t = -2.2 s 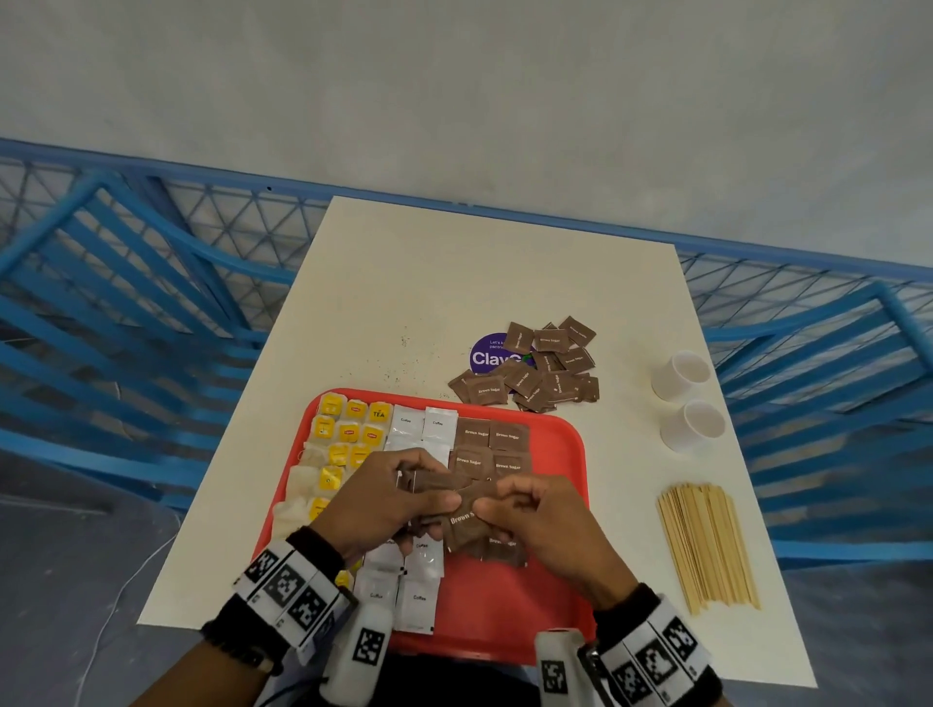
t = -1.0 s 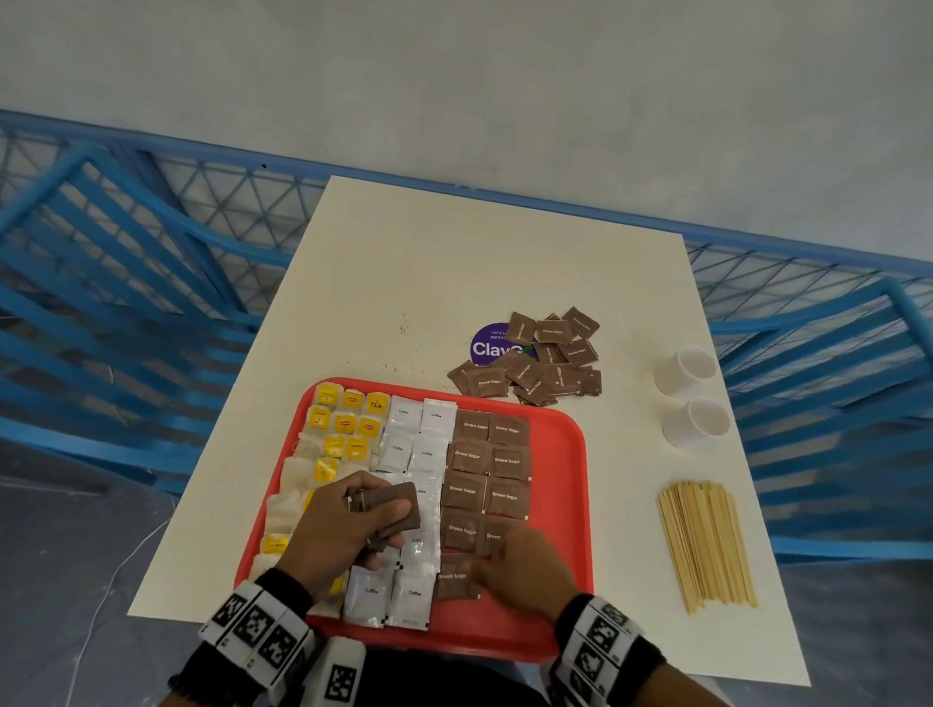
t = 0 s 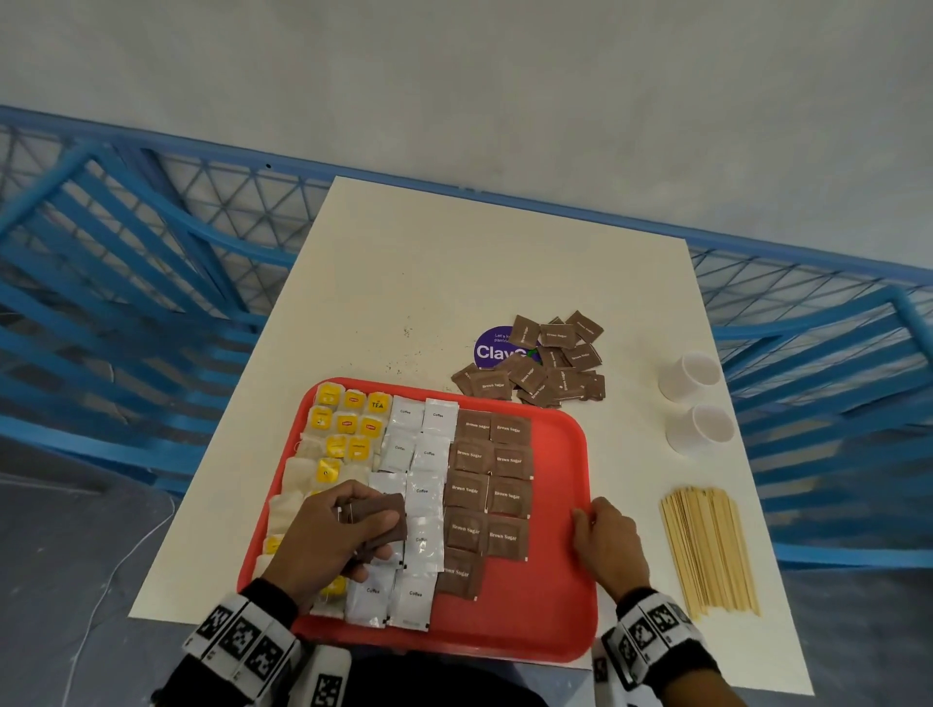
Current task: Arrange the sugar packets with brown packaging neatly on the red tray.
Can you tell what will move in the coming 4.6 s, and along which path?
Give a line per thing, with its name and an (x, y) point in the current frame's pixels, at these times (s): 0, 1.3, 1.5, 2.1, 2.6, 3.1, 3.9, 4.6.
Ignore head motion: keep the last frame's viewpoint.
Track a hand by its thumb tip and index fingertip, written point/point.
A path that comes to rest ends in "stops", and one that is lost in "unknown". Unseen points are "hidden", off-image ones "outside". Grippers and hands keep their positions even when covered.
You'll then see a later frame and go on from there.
red plastic tray: (423, 516) (418, 495) stops
small stack of brown sugar packets: (378, 519) (399, 534) (396, 553) (418, 556) (419, 520) (406, 524) (374, 535) (381, 533)
brown sugar packet: hidden (499, 543) (495, 560) (491, 562) (491, 562) (491, 562) (491, 562) (487, 555)
brown sugar packet: hidden hidden hidden (436, 550) (457, 524) (447, 530) (451, 588) (452, 588)
left hand: (394, 517)/(385, 511) (427, 494)/(417, 514) (435, 530)/(426, 546) (431, 521)/(456, 516) (453, 512)/(444, 510) (444, 498)/(439, 516) (405, 508)/(400, 533) (413, 522)/(410, 541)
right hand: (576, 508)/(587, 528) (511, 539)/(515, 538) (508, 557)/(515, 557) (478, 519)/(493, 528) (459, 523)/(475, 512) (459, 516)/(463, 527) (469, 588)/(489, 602) (494, 582)/(485, 530)

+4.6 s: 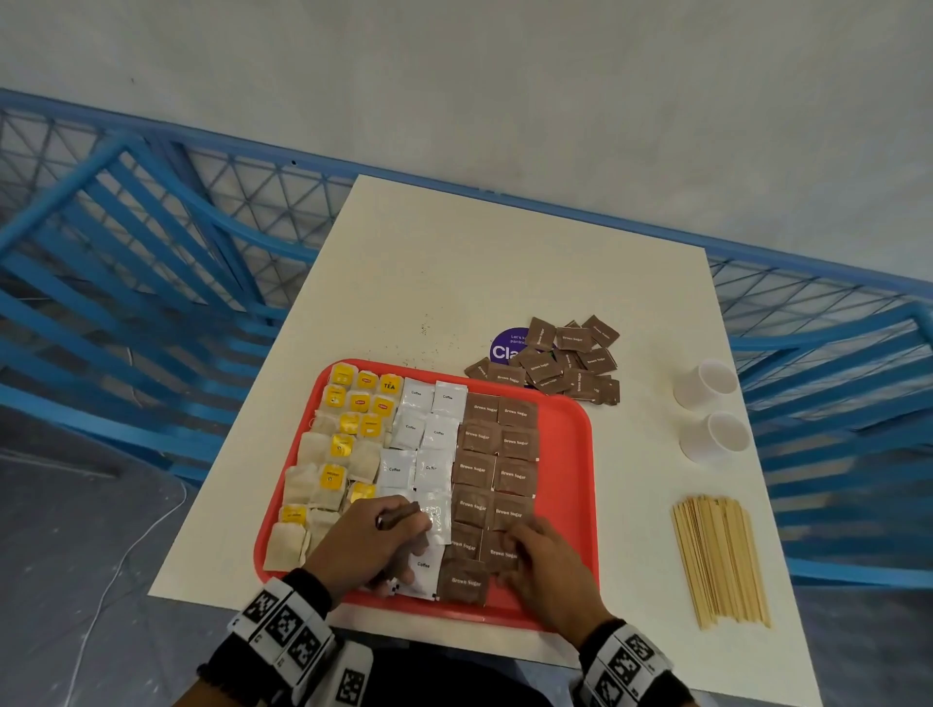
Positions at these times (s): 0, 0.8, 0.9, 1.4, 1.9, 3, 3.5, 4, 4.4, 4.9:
small stack of brown sugar packets: (397, 525) (432, 533) (436, 536) (447, 522) (403, 537) (430, 522) (407, 517) (367, 510) (413, 484) (459, 487)
brown sugar packet: hidden (487, 534) (495, 530) (508, 521) (507, 590) stops
brown sugar packet: hidden hidden hidden hidden hidden (481, 519) (486, 458) (480, 405) stops
left hand: (428, 515)/(424, 533) (477, 520)/(454, 539) (483, 528)/(457, 547) (494, 526)/(478, 535) (443, 521)/(429, 545) (466, 498)/(459, 528) (436, 489)/(438, 514) (397, 484)/(403, 506) (450, 486)/(450, 476) (506, 506)/(492, 488)
right hand: (505, 579)/(496, 527) (495, 505)/(490, 516) (505, 496)/(498, 505) (510, 529)/(501, 524) (530, 592)/(530, 589) (498, 489)/(518, 511) (503, 468)/(501, 474) (498, 405)/(507, 422) (439, 463)/(442, 466) (488, 458)/(486, 469)

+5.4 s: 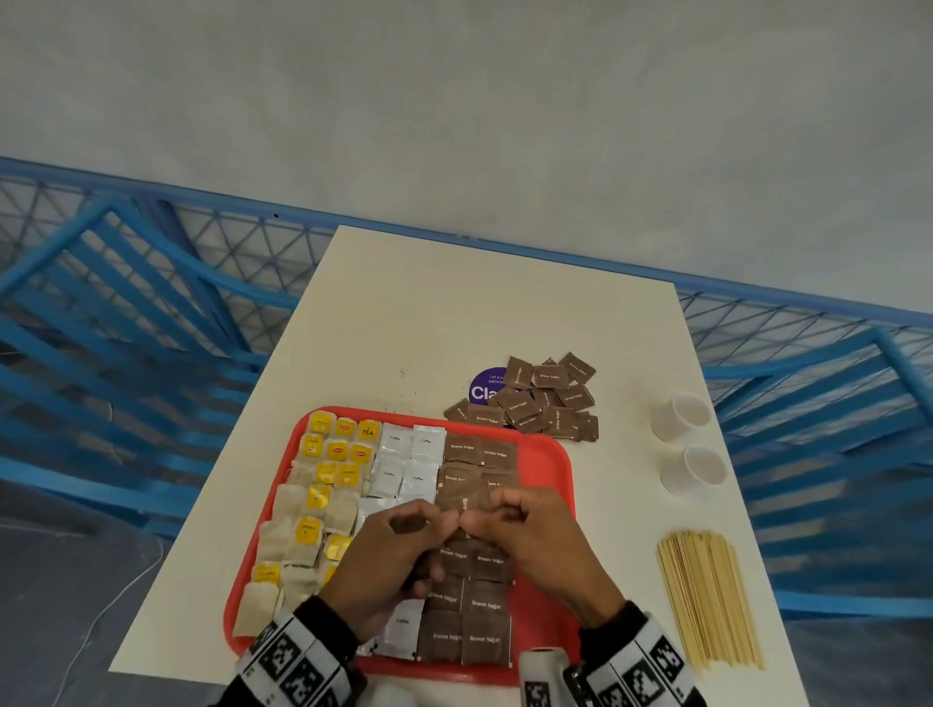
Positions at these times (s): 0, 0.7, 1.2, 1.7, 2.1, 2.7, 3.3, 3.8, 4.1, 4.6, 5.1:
small stack of brown sugar packets: (420, 547) (405, 558) (380, 580) (389, 539) hidden hidden hidden hidden hidden hidden hidden
brown sugar packet: (461, 525) (446, 502) (502, 455) stops
brown sugar packet: hidden hidden hidden (404, 515) (426, 533) (438, 544) (446, 538) (452, 508) (458, 479) stops
left hand: (461, 518)/(454, 535) (431, 495)/(445, 505) (412, 533)/(423, 541) (379, 482)/(426, 487) (434, 489)/(443, 503) (432, 497)/(434, 534) (434, 517)/(431, 546) (413, 519)/(418, 541) (386, 538)/(391, 560) (389, 518)/(396, 539) (415, 500)/(418, 517)
right hand: (460, 516)/(466, 522) (455, 517)/(459, 523) (514, 454)/(513, 462) (489, 460)/(491, 475) (436, 522)/(439, 537) (445, 525)/(450, 527) (459, 506)/(448, 521) (466, 510)/(467, 520) (470, 477)/(475, 492) (506, 439)/(517, 453) (549, 423)/(583, 419)

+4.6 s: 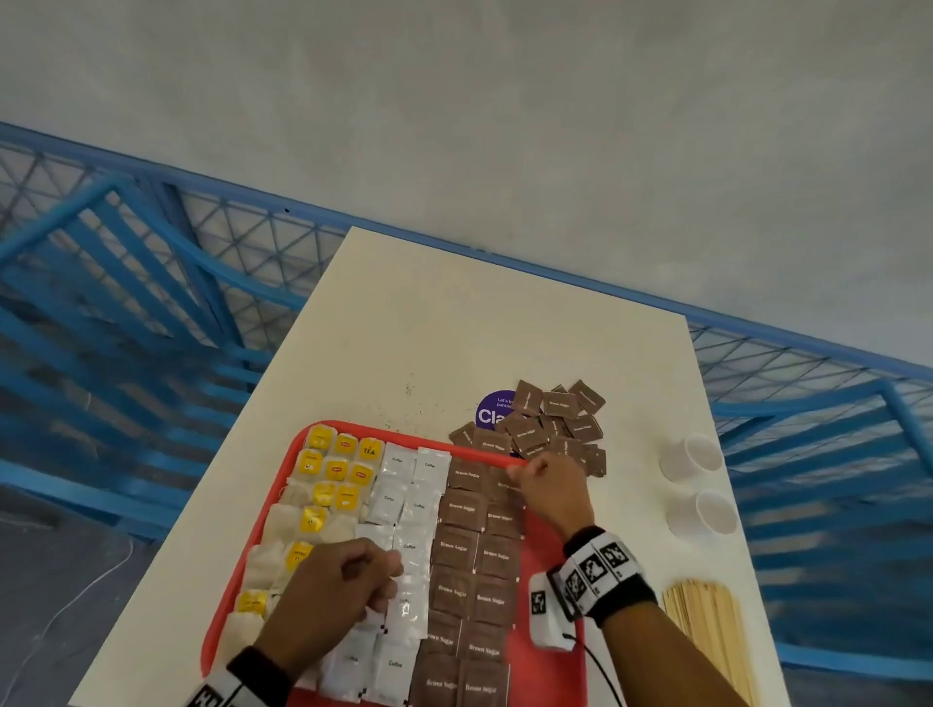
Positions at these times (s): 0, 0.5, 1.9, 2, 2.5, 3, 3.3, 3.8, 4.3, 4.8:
handful of brown sugar packets: (569, 448) (573, 444) (534, 434) (544, 431) (465, 556) (445, 594) (423, 624) (385, 636) (419, 599) (416, 602)
brown sugar packet: hidden hidden hidden hidden hidden (489, 558) (477, 591) (508, 523) stops
left hand: (393, 555)/(399, 578) (421, 535)/(423, 554) (406, 529)/(426, 535) (406, 526)/(426, 533) (485, 519)/(483, 528) (480, 573)/(478, 553) (463, 601)/(452, 597) (414, 607)/(404, 619) (446, 577)/(446, 568) (443, 557)/(440, 580)
right hand: (515, 470)/(527, 487) (556, 453)/(591, 451) (518, 430)/(535, 437) (531, 423)/(546, 431) (469, 496)/(455, 512) (507, 518)/(496, 528) (478, 587)/(479, 590) (519, 511)/(528, 528) (444, 591)/(452, 582) (480, 540)/(483, 582)

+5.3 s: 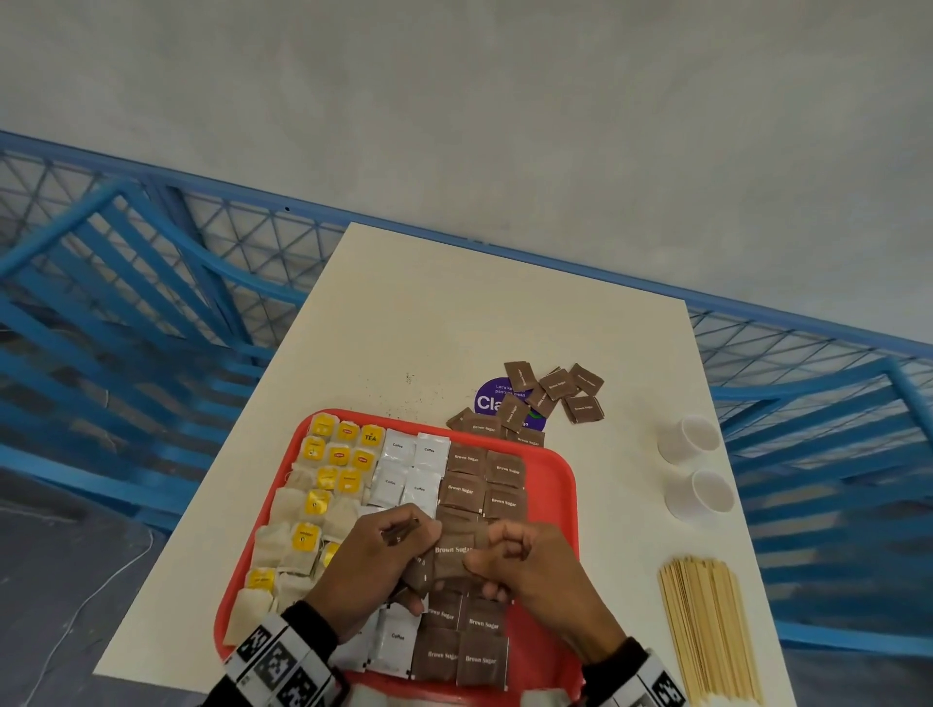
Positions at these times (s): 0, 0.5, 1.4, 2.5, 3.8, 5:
handful of brown sugar packets: (414, 568) (391, 586) (407, 582) (408, 590) (386, 591) (399, 531)
brown sugar packet: (455, 552) (482, 551) (454, 527) stops
brown sugar packet: hidden hidden (424, 578) (462, 582) (498, 540) hidden
left hand: (439, 528)/(443, 546) (404, 552)/(406, 571) (430, 537)/(443, 535) (453, 591)/(435, 611) (426, 567)/(415, 595) (435, 520)/(450, 514)
right hand: (467, 558)/(470, 555) (493, 549)/(496, 553) (424, 568)/(431, 557) (473, 589)/(508, 629) (518, 537)/(532, 562) (477, 538)/(481, 546)

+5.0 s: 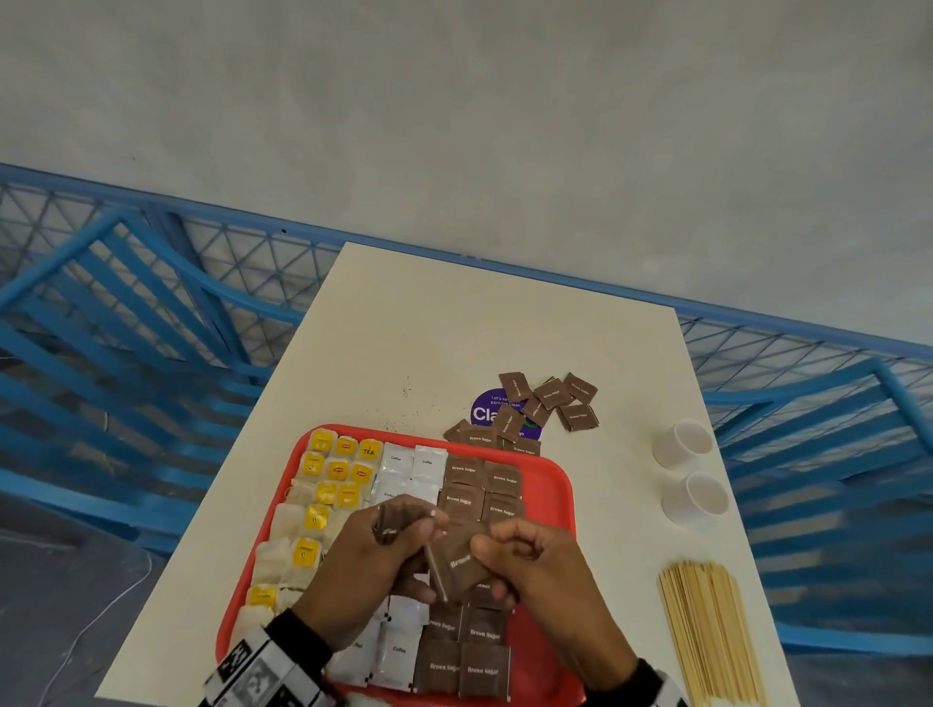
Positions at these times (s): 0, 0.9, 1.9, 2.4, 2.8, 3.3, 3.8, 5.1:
handful of brown sugar packets: (397, 539) (405, 577) (396, 552) (374, 616) (352, 620) (398, 579) (398, 587) (405, 557)
brown sugar packet: (458, 561) (465, 560) (460, 556) (462, 611) (450, 577) hidden hidden hidden
brown sugar packet: hidden hidden hidden hidden hidden (425, 564) (458, 568) (467, 577)
left hand: (432, 528)/(446, 522) (446, 573)/(445, 607) (444, 532)/(426, 573) (410, 587)/(415, 626) (375, 572)/(390, 591) (433, 583)/(447, 548) (443, 562)/(430, 591) (463, 563)/(449, 586)
right hand: (473, 544)/(477, 552) (481, 534)/(476, 553) (474, 557)/(487, 583) (472, 613)/(471, 628) (467, 581)/(475, 601) (438, 556)/(438, 566) (480, 554)/(464, 602) (467, 584)/(497, 585)

